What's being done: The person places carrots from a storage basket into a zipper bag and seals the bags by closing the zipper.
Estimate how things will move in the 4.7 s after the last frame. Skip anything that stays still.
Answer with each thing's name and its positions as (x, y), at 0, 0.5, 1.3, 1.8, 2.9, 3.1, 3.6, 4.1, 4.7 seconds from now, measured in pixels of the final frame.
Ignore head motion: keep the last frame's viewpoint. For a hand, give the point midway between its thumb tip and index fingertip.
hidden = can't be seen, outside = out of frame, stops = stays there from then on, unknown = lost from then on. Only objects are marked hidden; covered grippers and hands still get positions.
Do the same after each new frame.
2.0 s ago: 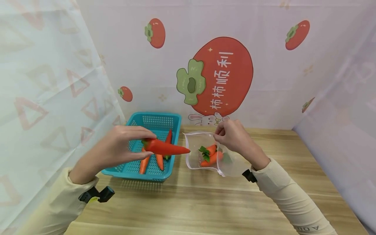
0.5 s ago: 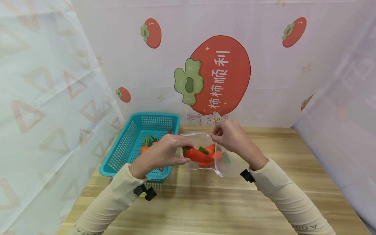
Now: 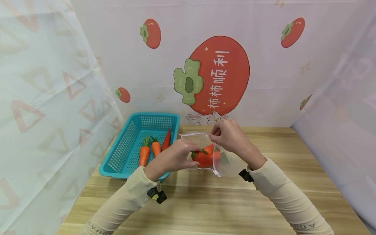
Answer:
red chili pepper: (206, 158) (217, 166) (217, 166) (217, 166) (217, 166) (217, 166) hidden hidden hidden
orange carrot with long leaves: (144, 156) (144, 156) (144, 156) (144, 156) (139, 155) (137, 154) (132, 149) (127, 146) (118, 141)
left hand: (201, 160) (196, 154) (146, 152) (139, 162) (136, 165) (132, 162) (129, 152) (128, 144) (123, 139)
right hand: (211, 138) (213, 136) (216, 136) (216, 136) (212, 135) (214, 134) (223, 132) (235, 127) (235, 127)

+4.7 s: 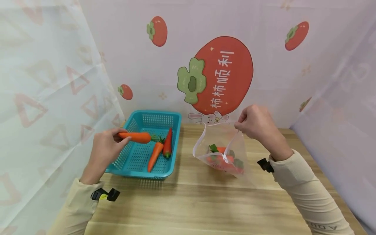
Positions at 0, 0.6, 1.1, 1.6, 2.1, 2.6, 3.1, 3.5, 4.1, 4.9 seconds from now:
orange carrot with long leaves: (138, 137) (144, 131) (155, 127) (173, 128) (190, 131) (198, 138) (203, 141) (206, 145) hidden hidden
translucent zipper bag: (221, 150) (219, 148) stops
left hand: (128, 137) (131, 130) (140, 127) (161, 126) (180, 129) (190, 135) (199, 140) (205, 144) (187, 136) (152, 151)
right hand: (240, 127) (235, 125) (233, 124) (231, 124) (230, 124) (229, 124) (227, 123) (227, 122) (230, 121) (230, 121)

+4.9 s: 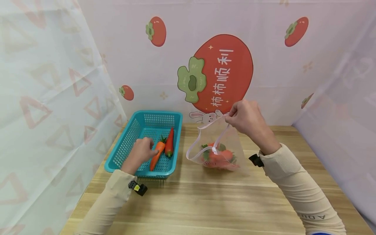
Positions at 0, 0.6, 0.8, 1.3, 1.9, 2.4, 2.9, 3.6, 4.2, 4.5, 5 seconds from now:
orange carrot with short leaves: (157, 153) (158, 152) (158, 151) (157, 150) (155, 137) (158, 125) (166, 120) (182, 118) (199, 125) (205, 127) (208, 131)
left hand: (153, 150) (153, 162) (153, 163) (149, 159) (148, 137) (147, 127) (154, 122) (170, 119) (190, 123) (198, 125) (205, 129)

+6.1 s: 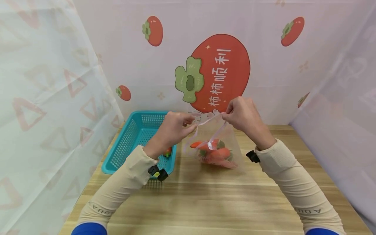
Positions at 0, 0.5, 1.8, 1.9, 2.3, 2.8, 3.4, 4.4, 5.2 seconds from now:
red chili pepper: (168, 151) (168, 151) (171, 140) (171, 140) (172, 139) (165, 137) (158, 132) (156, 126) (159, 126)
left hand: (197, 125) (175, 130) (168, 150) (168, 151) (167, 151) (157, 139) (150, 130) (146, 124) (145, 127)

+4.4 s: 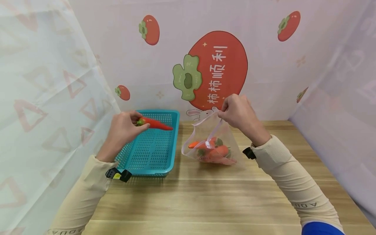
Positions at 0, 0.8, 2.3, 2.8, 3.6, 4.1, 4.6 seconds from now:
red chili pepper: (154, 124) (156, 124) (199, 132) (205, 140) (203, 142) stops
left hand: (145, 123) (143, 125) (197, 133) (203, 134) (187, 128) (192, 137) (189, 132)
right hand: (222, 115) (222, 115) (220, 115) (219, 115) (216, 115) (217, 118) (221, 138)

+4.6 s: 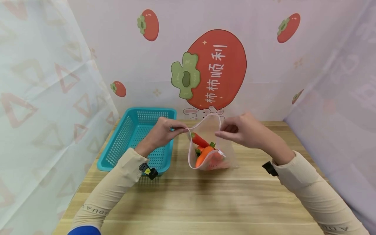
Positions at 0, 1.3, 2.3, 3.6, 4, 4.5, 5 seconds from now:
translucent zipper bag: (210, 145) (206, 153) (207, 155) stops
left hand: (188, 132) (170, 128) (170, 127) (243, 134) (251, 135) (250, 134) (246, 134)
right hand: (220, 138) (248, 141) (248, 138) stops

